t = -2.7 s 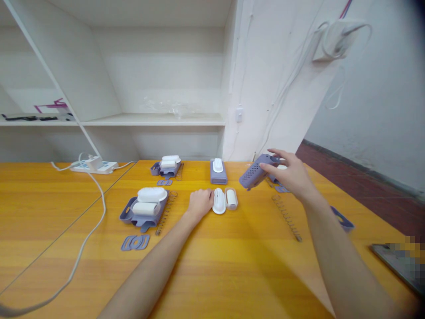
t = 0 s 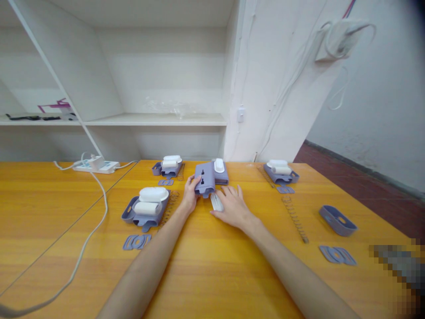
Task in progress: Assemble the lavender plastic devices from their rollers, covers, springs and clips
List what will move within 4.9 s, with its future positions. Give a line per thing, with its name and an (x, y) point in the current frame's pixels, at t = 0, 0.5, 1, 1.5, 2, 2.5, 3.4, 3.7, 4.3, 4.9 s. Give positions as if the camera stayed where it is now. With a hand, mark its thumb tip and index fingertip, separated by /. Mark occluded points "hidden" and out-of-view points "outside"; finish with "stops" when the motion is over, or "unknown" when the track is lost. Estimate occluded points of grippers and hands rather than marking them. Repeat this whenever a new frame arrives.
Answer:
lavender plastic housing with slots: (205, 178) (213, 185) (222, 194) (224, 194) (221, 195) (225, 193) (224, 194) (223, 193) (220, 193) (220, 193)
white oval lid: (216, 201) (228, 193) (235, 192) (238, 191) (240, 190) (241, 190) (244, 189) (244, 189) (244, 189) (246, 192)
left hand: (200, 177)/(199, 176) (210, 182)/(206, 177) (221, 195)/(216, 179) (222, 197)/(217, 179) (219, 191)/(219, 183) (229, 208)/(223, 184) (217, 192)/(220, 185) (212, 191)/(221, 187) (205, 191)/(215, 191) (208, 191)/(213, 194)
right hand: (213, 211)/(216, 194) (230, 199)/(230, 189) (233, 196)/(234, 188) (236, 196)/(235, 182) (241, 195)/(241, 187) (242, 195)/(241, 186) (246, 194)/(244, 185) (244, 193)/(244, 186) (243, 193)/(244, 185) (247, 186)/(248, 178)

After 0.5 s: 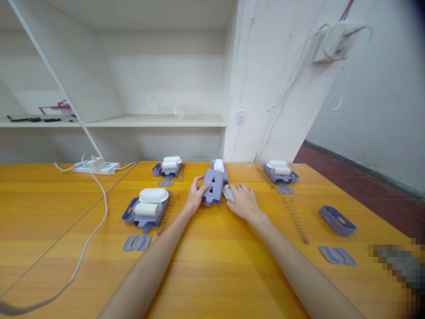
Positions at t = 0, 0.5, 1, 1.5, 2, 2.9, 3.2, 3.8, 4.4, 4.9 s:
lavender plastic housing with slots: (212, 186) (221, 194) (223, 195) (221, 196) (224, 194) (224, 195) (223, 194) (219, 194) stops
white oval lid: (228, 193) (235, 193) (237, 192) (240, 190) (241, 191) (243, 190) (243, 190) (243, 190) (246, 193) (247, 193)
left hand: (210, 183)/(205, 178) (221, 196)/(216, 179) (222, 198)/(217, 180) (219, 192)/(219, 184) (229, 208)/(222, 184) (217, 193)/(220, 186) (212, 192)/(221, 188) (204, 192)/(214, 191) (208, 191)/(213, 195) (208, 191)/(212, 195)
right hand: (230, 200)/(229, 190) (233, 196)/(233, 189) (236, 197)/(234, 183) (241, 196)/(241, 187) (242, 196)/(240, 186) (246, 194)/(244, 185) (244, 194)/(244, 186) (243, 193)/(244, 186) (247, 187)/(248, 178) (262, 192)/(263, 191)

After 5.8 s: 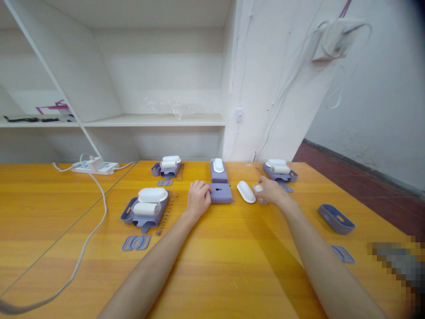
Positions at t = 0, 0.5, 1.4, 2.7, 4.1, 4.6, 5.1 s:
white roller: (260, 190) (260, 190) (260, 191) (261, 169) (237, 190) (234, 193) (233, 193)
left hand: (207, 190)/(211, 193) (208, 189)/(211, 194) (207, 189)/(211, 194) (207, 190)/(211, 194) (208, 190)/(211, 193) (216, 192)/(216, 189) (226, 202)/(221, 188)
right hand: (257, 193)/(259, 184) (257, 193)/(259, 185) (259, 188)/(259, 185) (266, 162)/(268, 159) (238, 183)/(237, 179) (235, 183)/(233, 182) (235, 185)/(233, 184)

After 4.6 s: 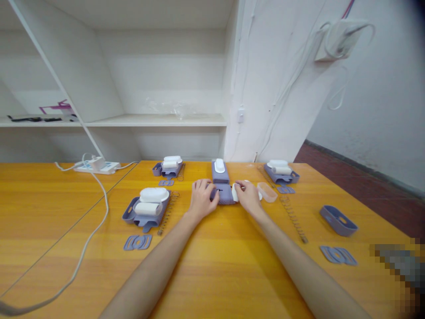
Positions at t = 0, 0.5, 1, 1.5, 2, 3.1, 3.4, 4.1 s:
left hand: (217, 192)/(217, 189) (227, 203)/(223, 189) stops
right hand: (236, 184)/(234, 182) (237, 186)/(235, 184) (238, 185)/(234, 185) (236, 186)/(232, 186) (235, 186)/(230, 186) (227, 206)/(227, 187) stops

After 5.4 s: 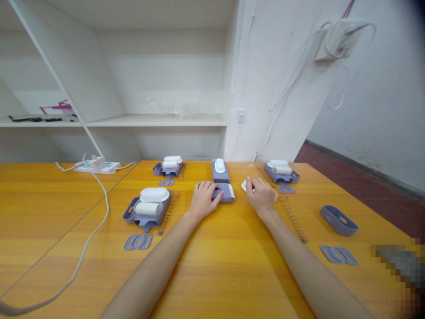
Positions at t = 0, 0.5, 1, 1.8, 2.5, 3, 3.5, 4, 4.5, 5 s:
white roller: (232, 191) (232, 191) (232, 191) (232, 191) (233, 192) (233, 188) (235, 190) (236, 195) (237, 198) (237, 198)
clear plastic roller cover: hidden (267, 193) (265, 190) (257, 185) (248, 181) (243, 187) (239, 193) (239, 196) (240, 200) (240, 201)
left hand: (222, 194)/(221, 188) (222, 193)/(220, 188) (222, 194)/(220, 188) (224, 196)/(220, 187) (230, 205)/(220, 188) (230, 203)/(219, 184) (230, 205)/(220, 185) (231, 207)/(222, 186) stops
right hand: (249, 181)/(248, 187) (264, 182)/(268, 176) (260, 187)/(269, 185) unknown

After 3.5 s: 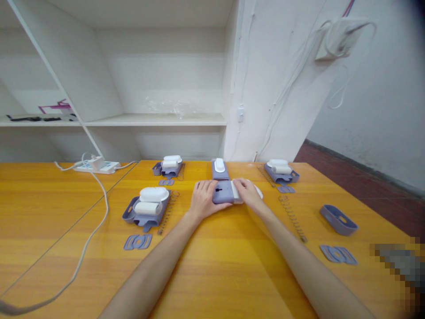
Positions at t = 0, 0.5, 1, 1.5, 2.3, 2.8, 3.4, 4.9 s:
white roller: (235, 190) (236, 194) (237, 198) stops
clear plastic roller cover: (238, 192) (239, 196) (240, 200) stops
left hand: (230, 205)/(220, 184) (231, 207)/(222, 186) (231, 210)/(223, 187) (231, 210)/(223, 187) (231, 212)/(223, 188) stops

